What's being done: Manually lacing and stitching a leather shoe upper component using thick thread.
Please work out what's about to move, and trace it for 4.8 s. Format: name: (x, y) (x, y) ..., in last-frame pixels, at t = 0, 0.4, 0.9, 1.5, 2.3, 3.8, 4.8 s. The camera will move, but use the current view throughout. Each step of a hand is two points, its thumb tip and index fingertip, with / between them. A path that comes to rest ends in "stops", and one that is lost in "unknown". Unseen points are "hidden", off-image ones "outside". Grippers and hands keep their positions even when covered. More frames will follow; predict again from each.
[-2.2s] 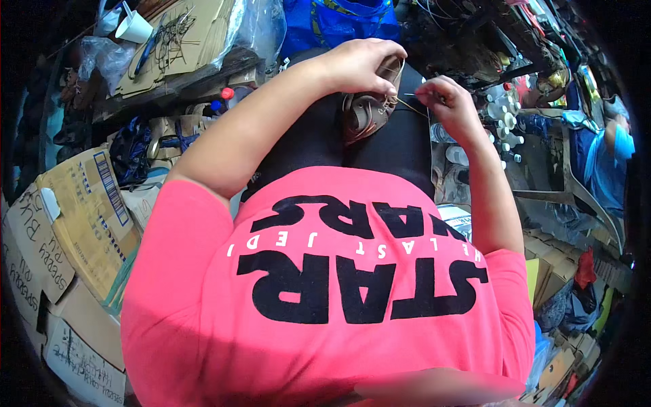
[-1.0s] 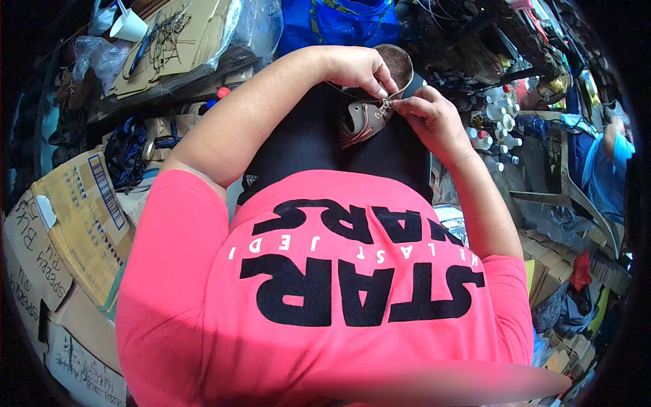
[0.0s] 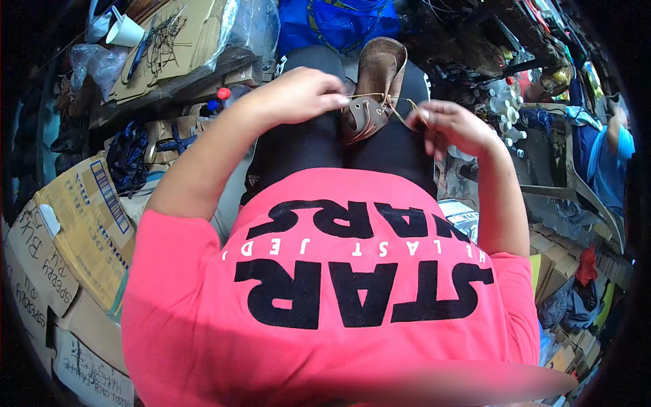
brown leather shoe upper: (375, 92) (375, 92) (375, 92) (383, 86) (386, 111) (379, 99) (374, 93)
thick tan thread: (388, 100) (396, 95) (397, 98) (407, 104) (401, 105) (401, 104) (380, 98)
left hand: (342, 105)/(336, 94) outside/(283, 12) (256, 22)/(251, 45) (369, 137)/(366, 104) (404, 92)/(406, 62) (386, 96)/(402, 82) (315, 76)/(343, 66)
right hand: (420, 113)/(413, 127) (486, 79)/(470, 73) (484, 104)/(478, 129) (407, 82)/(409, 63) (402, 113)/(414, 112) (418, 105)/(406, 98) (405, 122)/(393, 101)

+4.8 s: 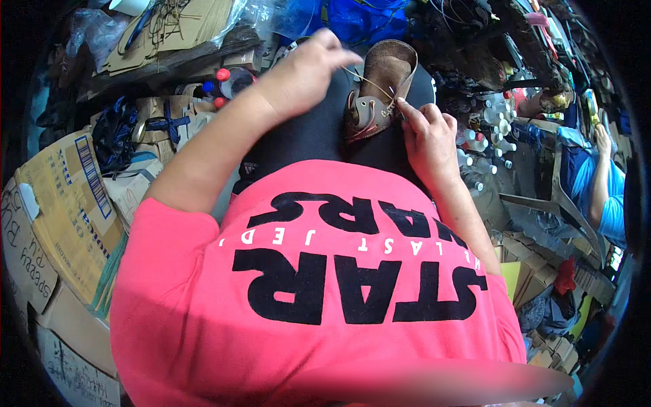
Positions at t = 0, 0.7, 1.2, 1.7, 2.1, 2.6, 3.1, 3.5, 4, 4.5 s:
left hand: (326, 67)/(356, 60) (365, 88)/(374, 84) (367, 87)/(378, 87) (367, 87)/(379, 87) (368, 90)/(379, 90) (369, 90)/(381, 90) (369, 91)/(380, 91) (370, 91)/(380, 90) (370, 89)/(380, 89) (378, 91)/(385, 89)
right hand: (409, 124)/(400, 102) (418, 117)/(406, 102) (426, 112)/(408, 98) (426, 114)/(407, 99) (426, 114)/(408, 100) (425, 113)/(408, 100) (424, 114)/(408, 101) (423, 113)/(408, 100) (424, 113)/(409, 101) (419, 111)/(406, 99)

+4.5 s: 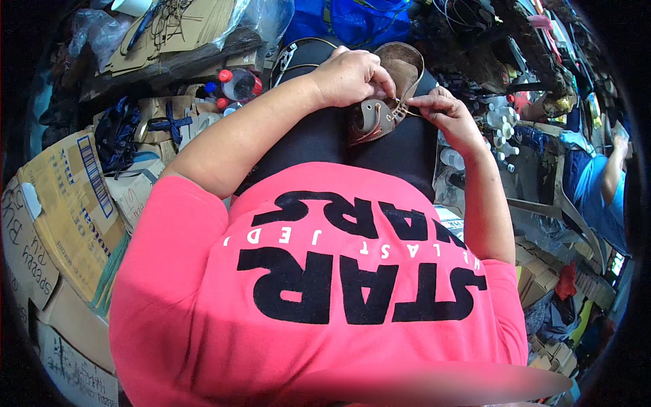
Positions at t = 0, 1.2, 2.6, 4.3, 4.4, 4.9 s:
left hand: (380, 94)/(388, 92) (374, 92)/(372, 85) (377, 46)/(369, 50) (214, 52)/(207, 46) (230, 44)/(221, 32) (400, 91)/(406, 58)
right hand: (422, 114)/(409, 102) (423, 107)/(426, 108) (486, 78)/(474, 74) (502, 145)/(498, 144) (501, 141)/(498, 136) (426, 98)/(424, 92)

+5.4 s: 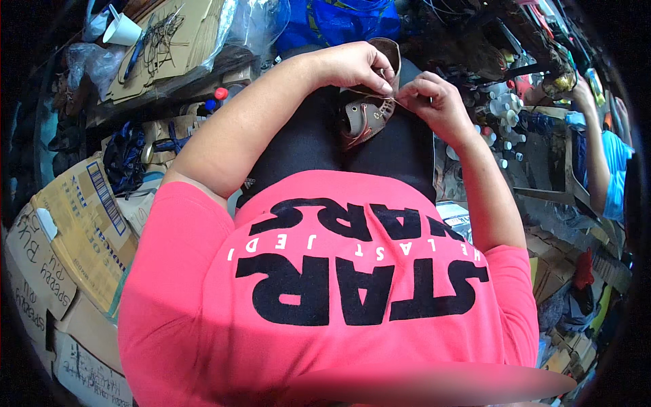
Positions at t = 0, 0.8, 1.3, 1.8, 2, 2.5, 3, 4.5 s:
brown leather shoe upper: (373, 102) (372, 105) (369, 94) (369, 94) (369, 94) (369, 94) (378, 89) (406, 92)
thick tan thread: (393, 98) (387, 102) (389, 104) (396, 98) (392, 89) (403, 95) (405, 90) (409, 115)
left hand: (388, 95)/(385, 89) (377, 100)/(389, 96) (335, 106)/(337, 89) (272, 8)/(275, 36) (262, 28)/(254, 58) (248, 54)/(252, 60) (357, 129)/(360, 102) (385, 137)/(379, 115)
right hand: (404, 103)/(401, 95) (403, 105)/(397, 103) (419, 123)/(417, 139) (472, 73)/(467, 85) (479, 95)/(478, 115) (478, 133)/(481, 124) (381, 77)/(394, 56) (412, 93)/(423, 94)

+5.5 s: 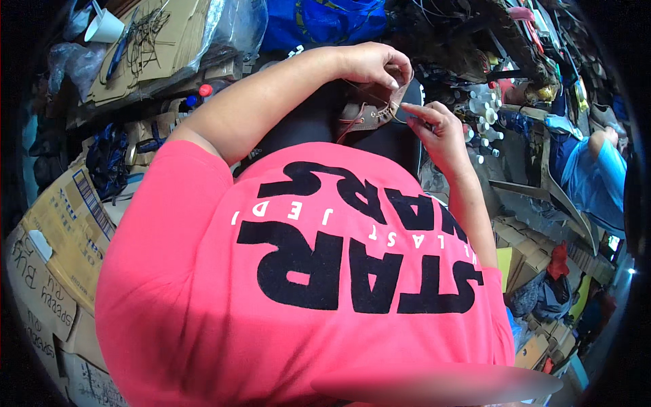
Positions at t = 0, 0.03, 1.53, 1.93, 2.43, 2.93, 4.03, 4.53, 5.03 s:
thick tan thread: (397, 114) (396, 114) (386, 104) (390, 103) (391, 105) (391, 105) (388, 108) (394, 111) (386, 104)
left hand: (394, 89)/(402, 82) (394, 89)/(402, 83) (356, 92)/(370, 87) (371, 95)/(379, 93) (369, 94)/(376, 93) (376, 98)/(383, 96) (366, 100)/(365, 95) (376, 101)/(375, 96) (315, 74)/(316, 73)
right hand: (412, 123)/(405, 110) (412, 123)/(405, 109) (402, 128)/(395, 110) (411, 121)/(401, 106) (411, 114)/(399, 105) (406, 114)/(396, 103) (402, 115)/(406, 114) (431, 100)/(435, 97) (424, 120)/(423, 118)

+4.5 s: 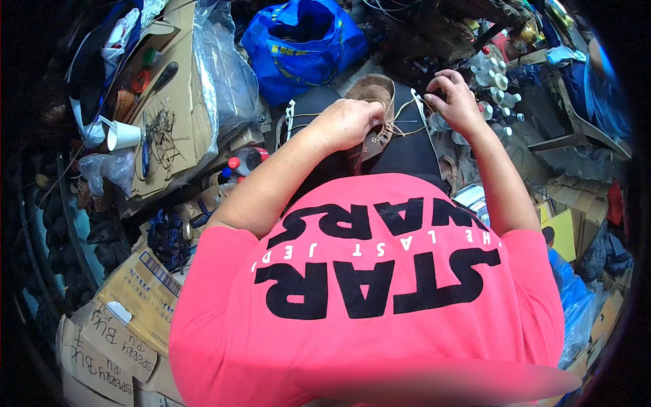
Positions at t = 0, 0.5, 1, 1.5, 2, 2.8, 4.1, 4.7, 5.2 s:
brown leather shoe upper: (379, 122) (367, 120) (367, 120) (367, 120) (367, 120) (371, 127) (373, 119) (367, 117) (367, 117)
thick tan thread: (397, 124) (386, 122) (383, 121) (388, 123) (384, 121) (399, 119) (390, 123) (387, 119) (393, 117)
left hand: (376, 123)/(373, 118) (313, 121)/(314, 120) (313, 130)/(312, 126) (233, 117)/(227, 90) (291, 122)/(287, 130) (383, 114)/(387, 89) (363, 120)/(364, 94) (271, 63)/(278, 84) (311, 75)/(309, 68)
right hand: (426, 98)/(429, 93) (429, 121)/(427, 119) (423, 132)/(419, 124) (495, 135)/(494, 117) (444, 123)/(440, 120) (412, 112)/(407, 105) (403, 118)/(400, 112) (459, 79)/(455, 95) (463, 115)/(462, 106)

